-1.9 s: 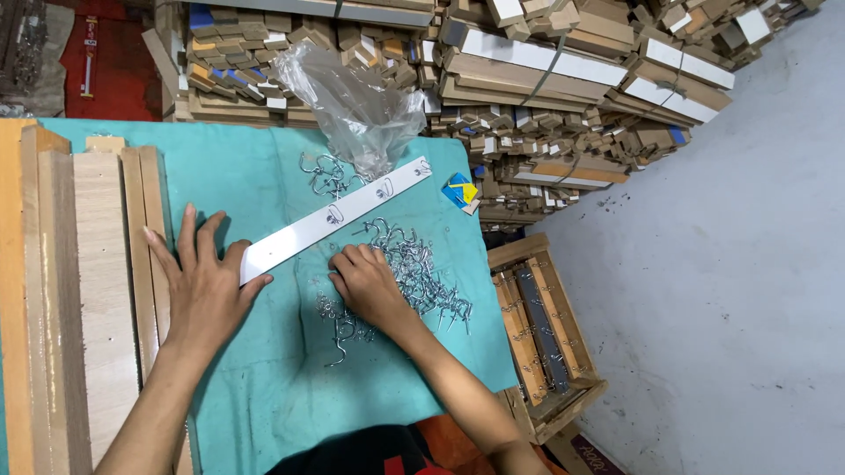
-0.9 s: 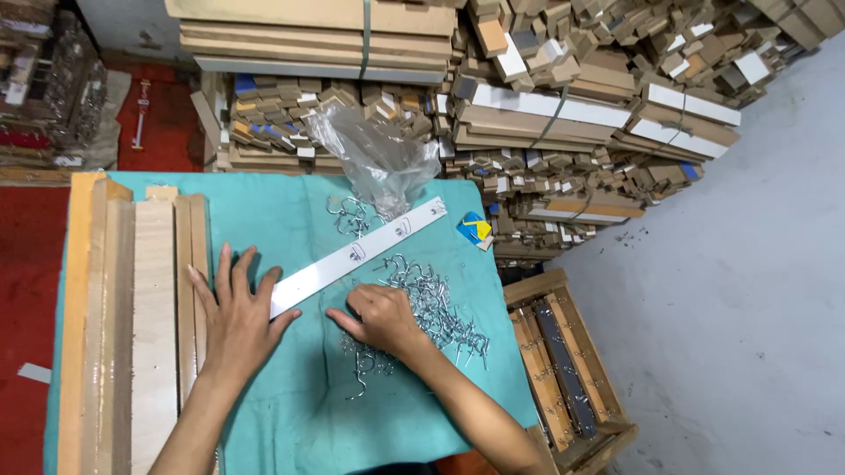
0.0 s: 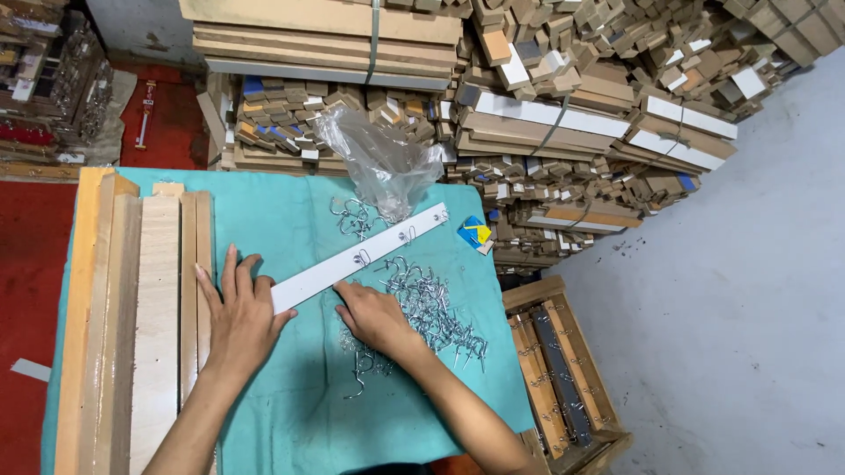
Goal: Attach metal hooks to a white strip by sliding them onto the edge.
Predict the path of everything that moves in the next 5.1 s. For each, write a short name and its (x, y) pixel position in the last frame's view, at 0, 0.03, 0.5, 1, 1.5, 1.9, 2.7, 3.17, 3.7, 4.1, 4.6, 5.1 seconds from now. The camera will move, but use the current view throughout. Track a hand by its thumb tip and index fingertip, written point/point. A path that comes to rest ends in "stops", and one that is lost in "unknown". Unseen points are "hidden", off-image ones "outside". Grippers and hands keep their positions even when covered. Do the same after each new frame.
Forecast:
metal hook: hidden hidden hidden hidden hidden hidden (345, 316) (334, 318) (336, 311) (330, 330) (344, 319) (343, 314)
metal hook: hidden hidden hidden hidden hidden hidden (332, 321) (327, 321) (326, 310) (319, 334) (312, 334) (305, 334)
left hand: (292, 315)/(270, 288) (292, 315)/(270, 288) (290, 314)/(272, 287) (290, 312)/(270, 287) (290, 311)/(273, 284) (291, 308)/(275, 279) (325, 324)/(321, 317) (327, 327)/(319, 321) (331, 326)/(321, 319) (341, 347)/(328, 317) (325, 334)/(320, 318) (297, 304)/(286, 277)
right hand: (341, 309)/(338, 291) (341, 309)/(339, 291) (350, 338)/(347, 310) (355, 319)/(355, 311) (402, 291)/(403, 282) (405, 285)/(405, 286) (347, 304)/(345, 306) (335, 319)/(334, 312) (337, 308)/(340, 309) (328, 334)/(332, 328) (346, 319)/(345, 316) (350, 322)/(343, 310)

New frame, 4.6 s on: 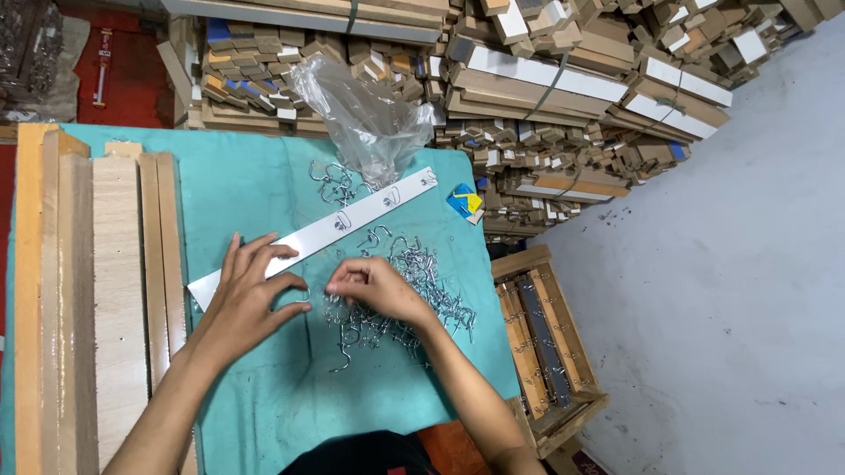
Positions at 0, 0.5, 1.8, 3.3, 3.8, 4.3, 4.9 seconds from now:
metal hook: (327, 293) (326, 288) (303, 282) (298, 272) (295, 267) (297, 267) (303, 290)
left hand: (308, 308)/(302, 292) (277, 277)/(263, 249) (279, 287)/(254, 260) (283, 288)/(248, 267) stops
right hand: (330, 292)/(329, 289) (334, 296)/(326, 283) (305, 276)/(300, 282) (312, 265)/(311, 286) (305, 262)/(299, 278) (304, 268)/(309, 268) (306, 310)/(306, 299)

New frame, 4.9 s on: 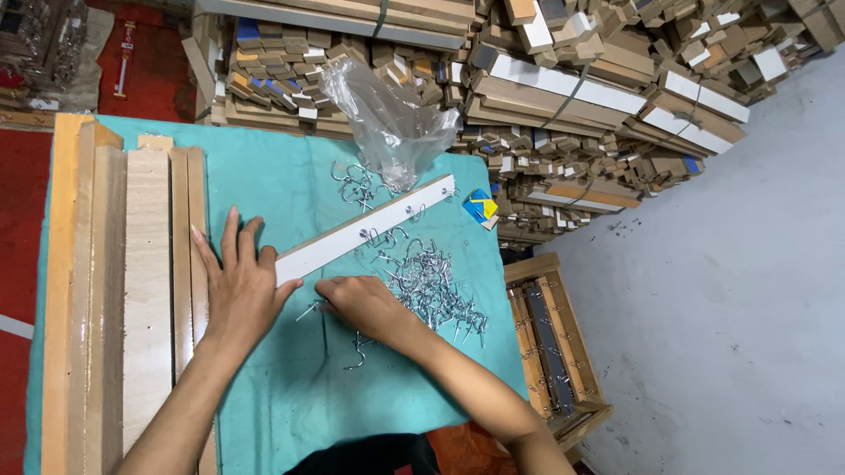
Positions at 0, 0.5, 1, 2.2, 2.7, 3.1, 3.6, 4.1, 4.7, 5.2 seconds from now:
white-faced wooden strip: (355, 234) (360, 236) (360, 235) (364, 232) (363, 234) (363, 232) (374, 224) stops
metal hook: (321, 285) (318, 276) (322, 280) (315, 269) (316, 265) (332, 264) (361, 243) (351, 253) stops
metal hook: (312, 309) (312, 309) (312, 309) (312, 309) (312, 309) (312, 309) (312, 309) (312, 309) (324, 290) (325, 288)
left hand: (298, 284)/(271, 260) (302, 286)/(281, 261) (306, 281)/(294, 248) (306, 290)/(292, 264) (302, 289)/(287, 265) (306, 280)/(281, 268) (303, 286)/(278, 265) (299, 291)/(281, 260) (289, 295)/(267, 271) (292, 299)/(265, 278)
right hand: (323, 305)/(324, 294) (320, 286)/(324, 282) (322, 285)/(327, 294) (312, 278)/(322, 287) (313, 284)/(324, 284) (322, 281)/(335, 284) (345, 251)/(356, 248) (335, 300)/(332, 280) (327, 295)/(337, 292) (320, 314)/(327, 287)

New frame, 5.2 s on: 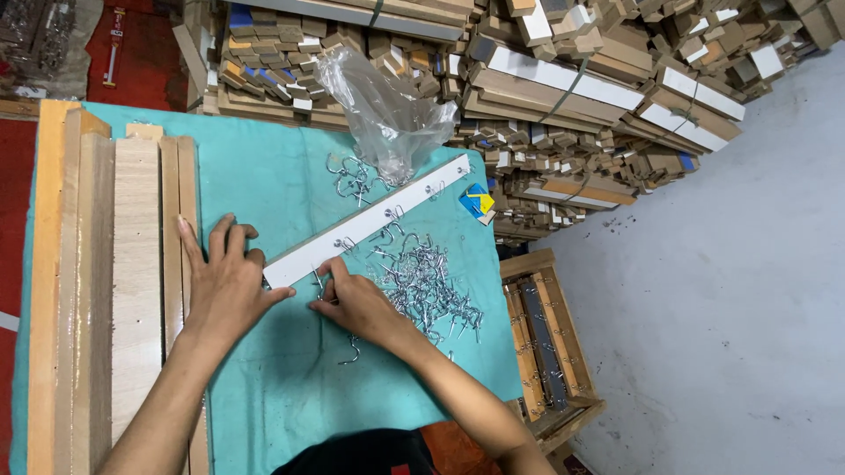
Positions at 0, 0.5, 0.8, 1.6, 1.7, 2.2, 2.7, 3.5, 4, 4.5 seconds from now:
white-faced wooden strip: (370, 220) (370, 222) (370, 222) (370, 222) (372, 223) (376, 225) (374, 224) (377, 221) (386, 220) (376, 202)
metal hook: (345, 244) (345, 244) (345, 244) (345, 244) (345, 244) (345, 244) (345, 244) (360, 256) (241, 281) (241, 281)
metal hook: (319, 282) (311, 287) (303, 287) (297, 287) (298, 288) (295, 290) (288, 287) (143, 308) stops
left hand: (285, 293)/(258, 272) (291, 297)/(261, 273) (292, 300)/(266, 271) (291, 299)/(266, 272) (293, 300)/(268, 272) (290, 300)/(273, 282) (282, 298)/(269, 279) (299, 294)/(284, 264) (301, 284)/(291, 280) (292, 280)/(282, 259)
right hand: (314, 309)/(321, 282) (308, 295)/(321, 305) (308, 295)/(321, 300) (303, 292)/(320, 304) (304, 290)/(321, 304) (294, 292)/(309, 304) (290, 289)/(305, 292) (350, 273)/(364, 276) (369, 226)/(376, 246) (330, 220)/(347, 235)

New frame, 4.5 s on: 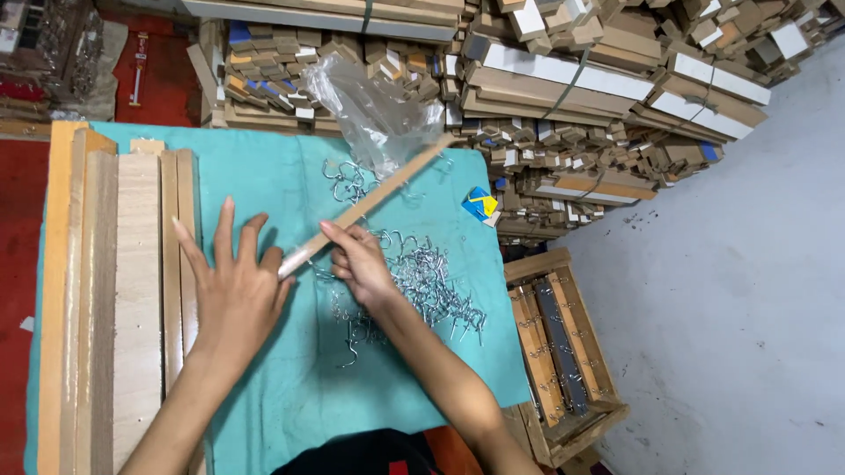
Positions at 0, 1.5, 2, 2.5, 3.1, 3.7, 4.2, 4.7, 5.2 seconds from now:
white-faced wooden strip: (366, 205) (273, 246) (270, 248) (268, 252) (267, 258) (267, 259) (264, 260) stops
left hand: (285, 284)/(273, 263) (313, 246)/(303, 234) (323, 244)/(302, 235) (325, 245)/(307, 233) (342, 247)/(334, 231) (336, 246)/(340, 226) stops
right hand: (321, 224)/(339, 238) (409, 237)/(407, 234) (368, 276)/(371, 271) (361, 288)/(366, 283) (398, 226)/(399, 217) (388, 224)/(388, 221) stops

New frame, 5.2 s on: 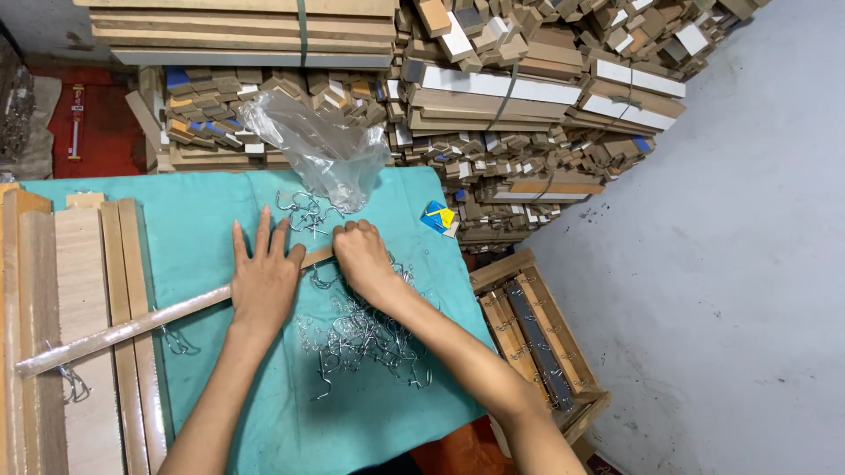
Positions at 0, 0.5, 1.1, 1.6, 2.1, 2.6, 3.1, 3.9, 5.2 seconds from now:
left hand: (303, 274)/(301, 252) (301, 275)/(299, 252) (301, 275)/(298, 252) (301, 276)/(299, 253) (303, 274)/(301, 245) (301, 276)/(308, 231) stops

